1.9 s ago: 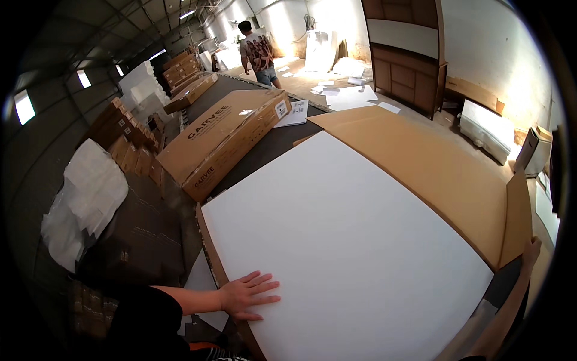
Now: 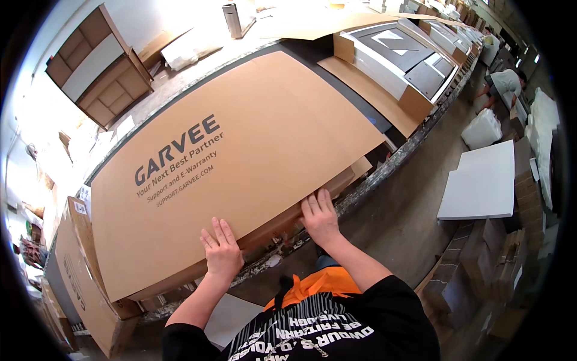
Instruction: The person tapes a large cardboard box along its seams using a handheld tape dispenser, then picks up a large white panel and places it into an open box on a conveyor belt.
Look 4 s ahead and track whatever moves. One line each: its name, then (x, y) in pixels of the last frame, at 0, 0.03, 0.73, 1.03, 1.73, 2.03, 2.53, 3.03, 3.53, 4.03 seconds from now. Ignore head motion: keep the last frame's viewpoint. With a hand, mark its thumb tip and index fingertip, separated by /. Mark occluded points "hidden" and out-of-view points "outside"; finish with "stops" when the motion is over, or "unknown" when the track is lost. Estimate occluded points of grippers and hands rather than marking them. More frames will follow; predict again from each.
large GARVEE cardboard box: (221, 171) (224, 171) (235, 156) (256, 149) (242, 167) (253, 129) (215, 154) (206, 154) (207, 149) (204, 148)
orange and blue tape dispenser: (372, 121) (372, 121) (372, 121) (372, 121) (372, 121) (372, 121) (372, 121) (356, 114) (387, 100) (354, 167)
left hand: (239, 248)/(223, 220) (238, 247)/(225, 220) (252, 235)/(237, 215) (206, 111)/(193, 98) (181, 88)/(181, 94) (265, 207)/(261, 159) (264, 226)/(260, 189) (262, 220)/(264, 184) (271, 207)/(270, 173) (268, 207)/(268, 176)
right hand: (302, 216)/(306, 194) (302, 214)/(306, 192) (302, 193)/(304, 188) (304, 197)/(305, 192) (296, 199)/(297, 200) (290, 174)/(293, 177) (319, 145)/(317, 144) (347, 138)/(352, 139) (364, 133)/(368, 109) (320, 179)/(316, 169)

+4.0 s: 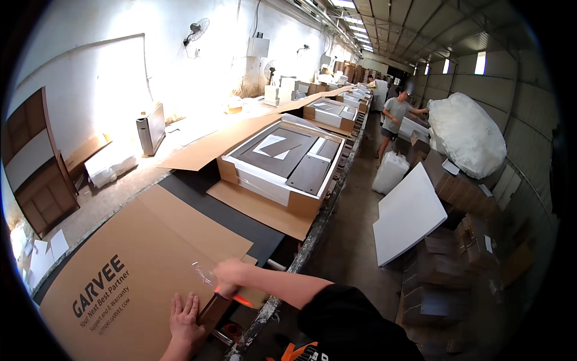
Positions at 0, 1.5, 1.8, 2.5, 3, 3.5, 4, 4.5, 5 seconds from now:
large GARVEE cardboard box: (135, 280) (123, 300) (117, 308) (105, 323) (97, 336) (98, 336) (99, 342) (98, 341) (100, 336)
orange and blue tape dispenser: (239, 293) (84, 302) outside outside hidden hidden hidden hidden hidden
left hand: (204, 323)/(195, 298) outside/(152, 354) outside/(156, 348) outside/(157, 348) unknown
right hand: (237, 294)/(232, 286) (114, 306)/(110, 292) (195, 359)/(196, 349) outside outside unknown

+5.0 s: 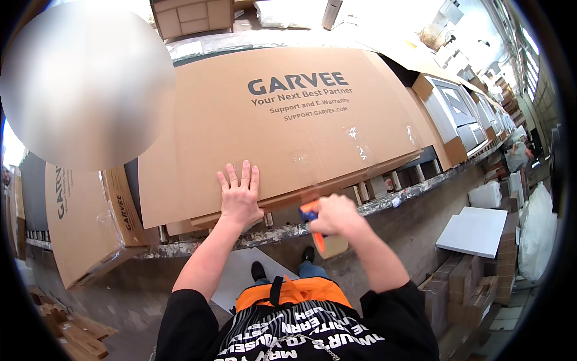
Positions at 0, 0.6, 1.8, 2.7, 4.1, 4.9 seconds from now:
large GARVEE cardboard box: (279, 122) (275, 119) (268, 119) stops
orange and blue tape dispenser: (322, 227) (315, 219) (344, 182) (316, 196) (406, 188) (394, 145)
left hand: (258, 209)/(253, 168) (272, 202)/(248, 170) (175, 213)/(172, 217) (158, 233)/(158, 244) (404, 160)/(394, 135) (259, 204)/(238, 163)
right hand: (317, 225)/(322, 216) (345, 238)/(336, 218) (378, 188)/(362, 184) (353, 199)/(335, 189) (423, 193)/(417, 189) (413, 147)/(404, 135)

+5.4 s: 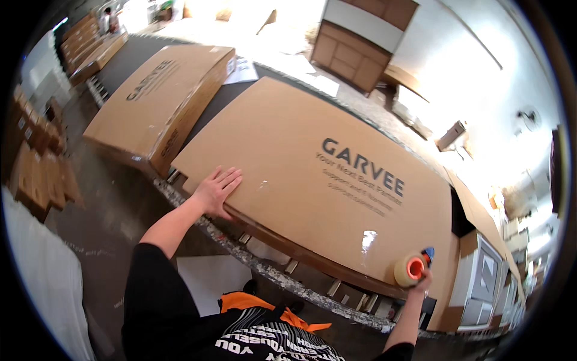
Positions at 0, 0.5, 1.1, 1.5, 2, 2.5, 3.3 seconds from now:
large GARVEE cardboard box: (325, 180) (325, 180) (341, 191) (349, 189) (341, 185) (330, 185) (355, 197)
orange and blue tape dispenser: (414, 268) (324, 198) (286, 196) (286, 196) (367, 199) (374, 207) (374, 207)
left hand: (233, 222)/(240, 179) (260, 222)/(253, 183) (181, 179)/(186, 178) (244, 271)/(235, 267) (267, 236)/(264, 225) (264, 127)/(255, 120) (236, 137)/(229, 142)
right hand: (423, 271)/(422, 270) (359, 217)/(361, 211) (398, 269)/(403, 293) (441, 222)/(448, 226) (379, 204)/(385, 192) (356, 252)/(376, 255) (359, 249)/(381, 247)

